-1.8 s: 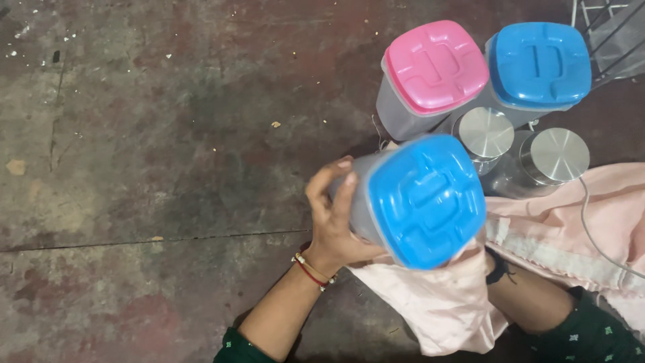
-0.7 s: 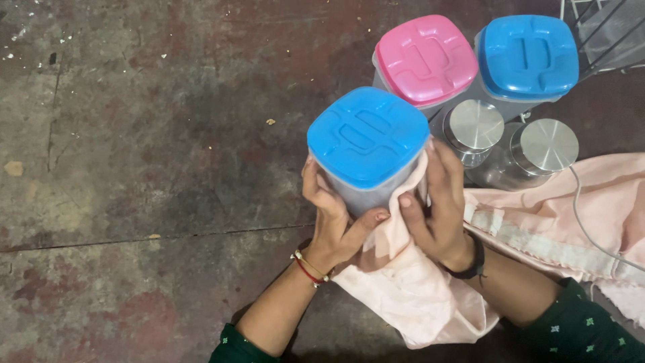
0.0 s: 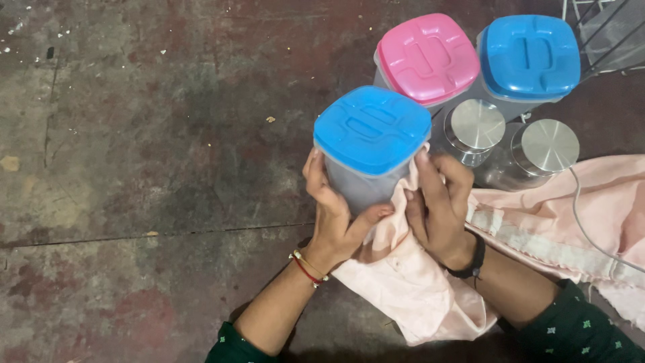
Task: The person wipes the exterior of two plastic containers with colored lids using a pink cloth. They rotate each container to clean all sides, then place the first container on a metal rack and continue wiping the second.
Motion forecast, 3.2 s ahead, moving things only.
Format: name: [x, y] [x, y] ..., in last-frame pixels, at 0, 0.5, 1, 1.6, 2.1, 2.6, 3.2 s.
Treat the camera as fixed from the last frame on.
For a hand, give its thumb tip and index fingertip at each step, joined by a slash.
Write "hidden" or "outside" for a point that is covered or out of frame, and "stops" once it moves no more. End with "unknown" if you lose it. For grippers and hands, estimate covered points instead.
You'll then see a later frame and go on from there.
clear plastic container with blue lid: [370, 154] [372, 152] [345, 137] [334, 148] [340, 151] [352, 141] [409, 161]
pink satin cloth: [490, 227] [489, 227] [489, 225] [488, 227] [493, 225] [498, 230] [519, 234]
left hand: [390, 212]/[316, 149] [388, 214]/[318, 150] [350, 189]/[292, 139] [312, 182]/[303, 137] [338, 203]/[293, 158] [379, 199]/[301, 158] [400, 206]/[348, 178]
right hand: [409, 185]/[418, 154] [402, 196]/[403, 179] [369, 212]/[361, 196] [379, 201]/[393, 168] [406, 191]/[388, 144] [412, 195]/[392, 182] [442, 206]/[432, 177]

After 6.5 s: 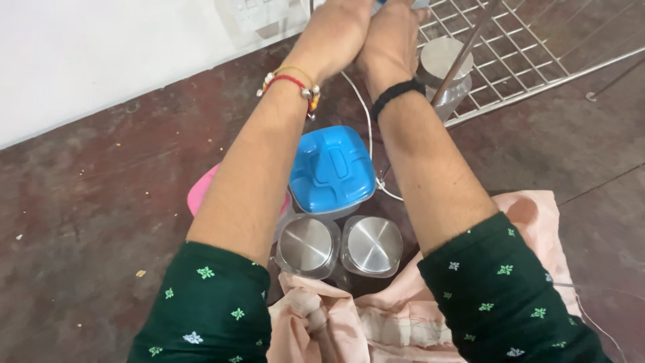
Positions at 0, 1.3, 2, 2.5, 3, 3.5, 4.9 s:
clear plastic container with blue lid: [401, 4] [313, 178] stops
clear plastic container (pink-lid base): [282, 216] [282, 216] [200, 299] [224, 295] [194, 293] [190, 290] [227, 301]
pink plastic lid: [207, 192] [207, 192] [139, 350] [171, 354] [149, 361] [132, 317] [132, 317]
pink satin cloth: [403, 308] [374, 335] [345, 358] [345, 358] [345, 358] outside outside
right hand: outside outside/[222, 338] outside/[248, 300] [222, 362]/[235, 274] [251, 332]/[250, 287] [234, 343]/[227, 318] outside/[217, 325]

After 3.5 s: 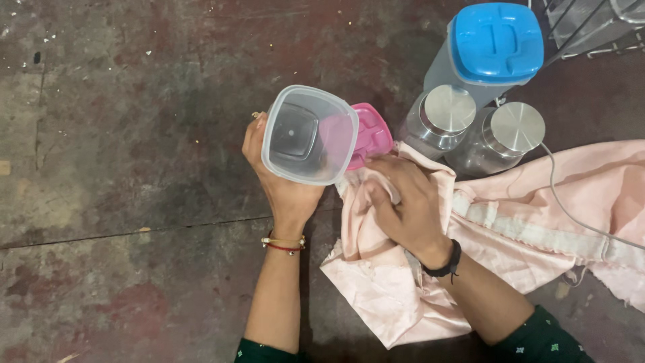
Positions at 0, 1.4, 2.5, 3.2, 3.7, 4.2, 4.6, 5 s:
clear plastic container (pink-lid base): [305, 136] [344, 156] [324, 147] [348, 153] [364, 167] [363, 166] [345, 165] [348, 159]
pink satin cloth: [482, 230] [473, 227] [476, 222] stops
left hand: [333, 155]/[261, 122] [354, 195]/[306, 121] [318, 186]/[294, 120] [373, 182]/[358, 181] [378, 188]/[379, 198] [376, 185]/[376, 198] [365, 185]/[362, 190] [368, 179]/[367, 184]
right hand: [368, 187]/[372, 163] [369, 204]/[369, 164] [367, 193]/[358, 163] [373, 187]/[384, 170] [366, 210]/[359, 185] [366, 208]/[357, 196] [363, 212]/[349, 203] [363, 203]/[352, 191]

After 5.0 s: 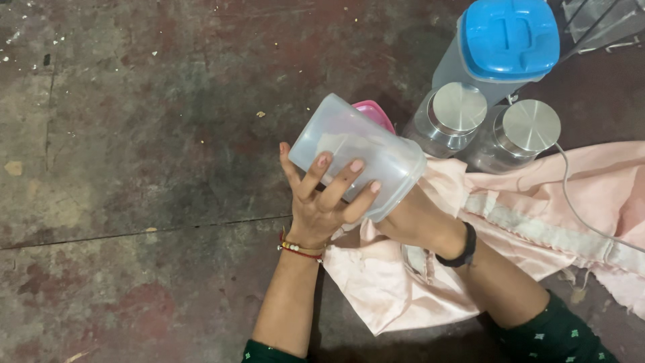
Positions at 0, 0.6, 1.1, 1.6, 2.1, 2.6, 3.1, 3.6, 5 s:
clear plastic container (pink-lid base): [357, 156] [337, 137] [343, 140] [324, 132] [346, 152] [383, 170] [347, 155] [382, 169] [372, 168]
left hand: [375, 180]/[372, 186] [356, 171]/[349, 162] [308, 169]/[264, 139] [278, 174]/[284, 125] [327, 176]/[303, 129] [376, 197]/[329, 125] [319, 169]/[317, 129] [371, 194]/[330, 122] [341, 182]/[341, 130]
right hand: [370, 204]/[359, 192] [355, 215]/[351, 178] [366, 204]/[368, 186] [357, 205]/[346, 192] [363, 206]/[350, 184] [356, 201]/[360, 166] [358, 213]/[345, 197] [355, 208]/[359, 163] [373, 210]/[366, 193]

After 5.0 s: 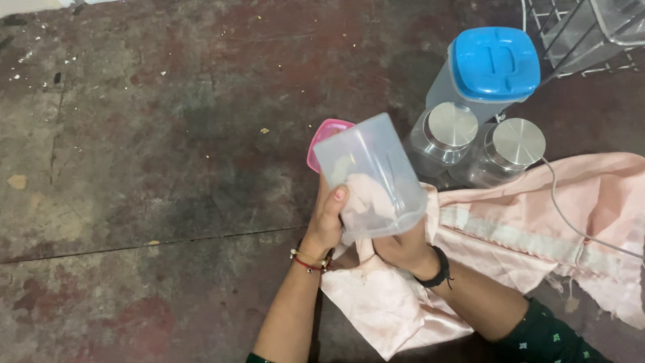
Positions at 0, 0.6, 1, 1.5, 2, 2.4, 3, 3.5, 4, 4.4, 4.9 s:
clear plastic container (pink-lid base): [370, 176] [385, 192] [380, 183] [385, 192] [396, 177] [378, 184] [370, 188] [352, 185] [336, 176] [383, 195] [349, 178]
left hand: [341, 189]/[340, 141] [373, 216]/[368, 159] [383, 205]/[359, 145] [375, 219]/[355, 154] [352, 204]/[345, 147] [345, 198]/[343, 144] [312, 174]/[340, 148] [290, 177]/[325, 157] [270, 170]/[312, 147] [333, 178]/[360, 159] [284, 170]/[324, 150]
right hand: [370, 218]/[364, 201] [361, 224]/[361, 202] [363, 210]/[366, 185] [363, 222]/[363, 188] [362, 214]/[360, 180] [355, 218]/[353, 191] [351, 220]/[345, 193] [354, 228]/[344, 205] [359, 233]/[337, 221] [358, 212]/[343, 194] [353, 225]/[335, 204]

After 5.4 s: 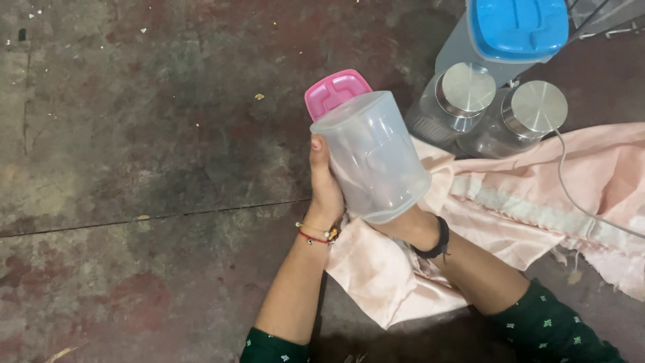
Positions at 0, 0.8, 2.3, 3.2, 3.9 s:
clear plastic container (pink-lid base): [371, 156] [323, 138] [368, 148] [344, 138] [342, 147]
left hand: [312, 139]/[348, 117] [257, 132]/[305, 104] [310, 136]/[345, 116] [276, 133]/[315, 109] [296, 137]/[327, 115]
right hand: [353, 188]/[345, 166] [357, 212]/[330, 200] [352, 184]/[338, 160] [367, 239]/[360, 221] [360, 217]/[350, 163]

